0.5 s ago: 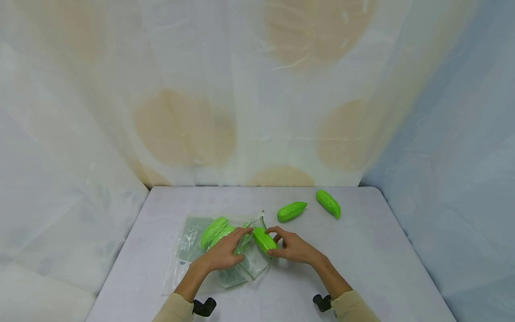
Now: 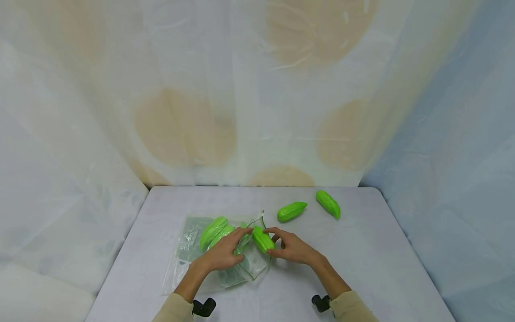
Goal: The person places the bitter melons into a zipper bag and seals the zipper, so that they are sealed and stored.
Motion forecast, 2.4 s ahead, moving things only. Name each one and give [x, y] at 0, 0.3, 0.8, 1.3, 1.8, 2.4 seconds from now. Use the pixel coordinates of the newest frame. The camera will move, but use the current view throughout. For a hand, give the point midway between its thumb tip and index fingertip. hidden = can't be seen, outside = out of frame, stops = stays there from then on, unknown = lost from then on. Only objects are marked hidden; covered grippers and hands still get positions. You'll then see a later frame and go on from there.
green bitter melon: [263, 240] [263, 240] [261, 240] [259, 239] [254, 245] [251, 241]
green bitter melon: [245, 240] [245, 240] [243, 240] [242, 240] [240, 237] [234, 229]

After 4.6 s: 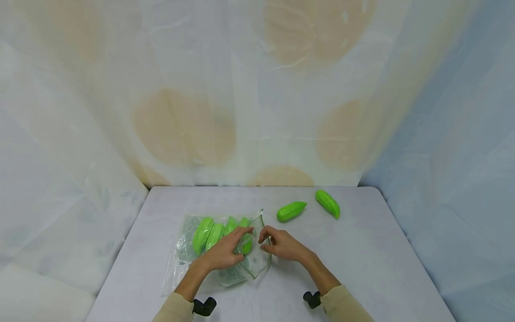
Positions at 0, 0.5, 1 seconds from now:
right hand: [262, 244] [267, 239] [277, 228]

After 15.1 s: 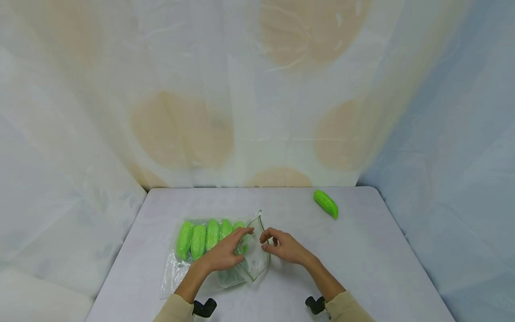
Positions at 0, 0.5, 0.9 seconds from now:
right hand: [262, 244] [272, 233] [286, 221]

